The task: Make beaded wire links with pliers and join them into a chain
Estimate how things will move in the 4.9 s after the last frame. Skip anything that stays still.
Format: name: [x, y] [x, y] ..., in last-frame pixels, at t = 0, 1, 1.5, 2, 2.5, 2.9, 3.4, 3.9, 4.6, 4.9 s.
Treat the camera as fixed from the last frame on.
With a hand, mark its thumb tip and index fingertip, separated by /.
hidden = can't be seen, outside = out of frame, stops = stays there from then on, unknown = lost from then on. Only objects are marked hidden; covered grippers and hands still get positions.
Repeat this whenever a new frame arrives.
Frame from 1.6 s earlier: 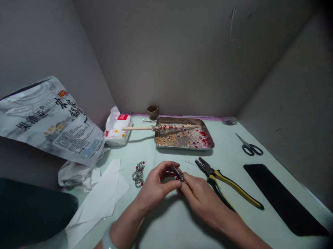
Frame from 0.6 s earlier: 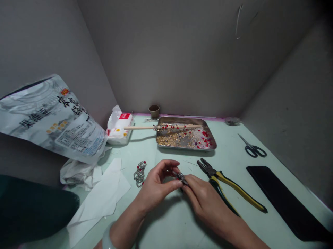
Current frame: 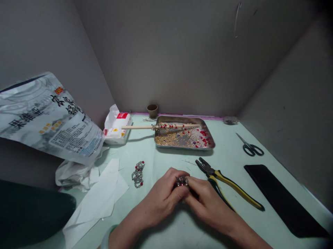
small needle-nose pliers with black and red handles: [186, 186] [191, 185] [186, 196] [187, 201] [187, 201] [187, 201] [187, 201] [187, 201] [195, 203] [206, 196]
silver wire ring link with red bead: [181, 181] [183, 179] [171, 166] [180, 178] [180, 177] [182, 177] [182, 178] [181, 176] [170, 170] [168, 166]
left hand: [185, 186]/[192, 179] [188, 185]/[190, 174] [169, 163]/[181, 172] [178, 169]/[190, 187] [179, 172]/[181, 182] [180, 174]/[180, 182] [183, 178]/[183, 187] [182, 175]/[179, 179] [173, 168]/[170, 169] [171, 167]/[167, 167]
right hand: [182, 189]/[182, 196] [187, 186]/[182, 190] [182, 199]/[187, 199] [183, 184]/[180, 172] [182, 182]/[181, 173] [184, 177]/[183, 178] [183, 179]/[185, 186] [184, 173]/[184, 180] [194, 204]/[186, 197] [209, 184]/[189, 181]

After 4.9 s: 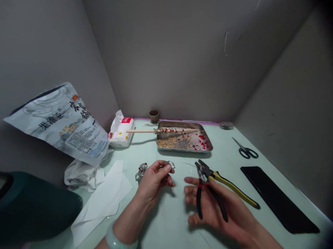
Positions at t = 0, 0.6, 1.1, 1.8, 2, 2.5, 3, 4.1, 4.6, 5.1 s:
small needle-nose pliers with black and red handles: [205, 188] [185, 192] [188, 187] [186, 184] [186, 183] [189, 185] [191, 193] [188, 192] [186, 191] [185, 196]
silver wire ring link with red bead: [171, 165] [169, 165] [174, 168] [178, 169] [178, 170] [183, 175] [183, 183] [186, 184] [185, 183] [182, 179]
left hand: [173, 165]/[170, 167] [171, 163]/[168, 166] [177, 169]/[172, 170] [178, 172]/[176, 172] [178, 175]/[177, 177] [183, 182]/[180, 180] [187, 191]/[191, 178] [190, 189]/[194, 191] [195, 192]/[199, 205] [186, 183]/[187, 173]
right hand: [207, 179]/[190, 178] [183, 194]/[172, 193] [185, 191]/[174, 188] [185, 192]/[180, 195] [181, 185]/[181, 193] [185, 187]/[182, 192] [181, 195]/[188, 208] [184, 194]/[186, 208] [186, 203]/[189, 213] [182, 195]/[186, 208]

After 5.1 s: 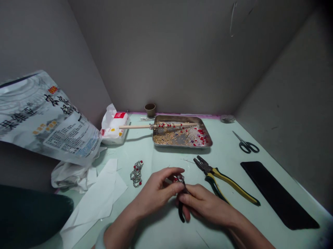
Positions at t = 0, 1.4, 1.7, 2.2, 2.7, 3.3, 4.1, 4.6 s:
small needle-nose pliers with black and red handles: [182, 199] [188, 194] [187, 194] [188, 193] [190, 194] [189, 202] [190, 208] [190, 208]
silver wire ring link with red bead: [178, 179] [180, 182] [181, 183] [185, 184] [188, 182] [183, 186] [178, 183] [174, 175]
left hand: [183, 185]/[185, 172] [185, 190]/[186, 178] [186, 191]/[188, 178] [195, 217]/[192, 187] [193, 218]/[192, 207] [189, 190]/[189, 183] [180, 176]/[177, 178] [174, 171]/[174, 169]
right hand: [179, 196]/[183, 209] [180, 192]/[187, 207] [182, 194]/[187, 209] [185, 196]/[184, 206] [188, 199]/[187, 209] [185, 203]/[188, 216] [181, 182]/[181, 185] [177, 176]/[178, 182]

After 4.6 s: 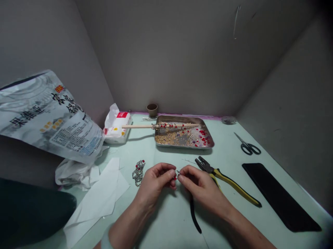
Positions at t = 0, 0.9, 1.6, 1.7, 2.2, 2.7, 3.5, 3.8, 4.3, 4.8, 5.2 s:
left hand: [177, 171]/[176, 169] [176, 173]/[178, 169] [176, 173]/[173, 168] [177, 173]/[173, 168] [176, 171]/[173, 168] [176, 173]/[172, 166] [180, 174]/[175, 169] [176, 171]/[172, 170] [179, 174]/[176, 173] [180, 175]/[178, 174] [182, 178]/[179, 180]
right hand: [179, 176]/[180, 182] [180, 175]/[180, 183] [180, 174]/[177, 169] [177, 178]/[175, 170] [178, 178]/[175, 170] [176, 177]/[177, 171] [183, 175]/[177, 172] [179, 177]/[179, 171] [182, 174]/[179, 173] [181, 175]/[178, 173] [181, 175]/[179, 177]

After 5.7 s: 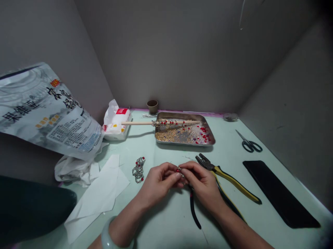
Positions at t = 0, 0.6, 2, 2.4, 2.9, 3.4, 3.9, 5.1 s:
silver wire ring link with red bead: [179, 170] [178, 170] [162, 170] [138, 176] hidden hidden hidden hidden
bunch of silver wire links with red beads: [138, 169] [138, 169] [138, 169] [138, 169] [141, 163] [141, 152] [141, 145] [141, 147]
left hand: [185, 173]/[181, 174] [171, 161]/[172, 159] [162, 165]/[164, 166] [137, 178]/[139, 178] [150, 180]/[148, 161] [157, 157]/[148, 142] [137, 139]/[137, 137] [134, 147]/[137, 146]
right hand: [183, 169]/[180, 170] [180, 174]/[178, 168] [175, 180]/[175, 170] [176, 182]/[173, 176] [176, 183]/[172, 178] [176, 182]/[171, 179] [176, 183]/[170, 183] [175, 182]/[169, 184]

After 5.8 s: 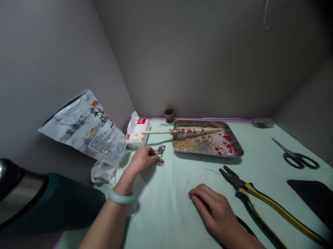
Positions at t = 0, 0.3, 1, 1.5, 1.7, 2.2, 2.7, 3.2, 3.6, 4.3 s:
left hand: [157, 156]/[155, 157] [160, 157]/[158, 158] [162, 164]/[161, 164] [163, 165]/[160, 165] [161, 156]/[160, 156] [155, 154]/[155, 155] [160, 149]/[161, 148] [157, 146]/[159, 146] stops

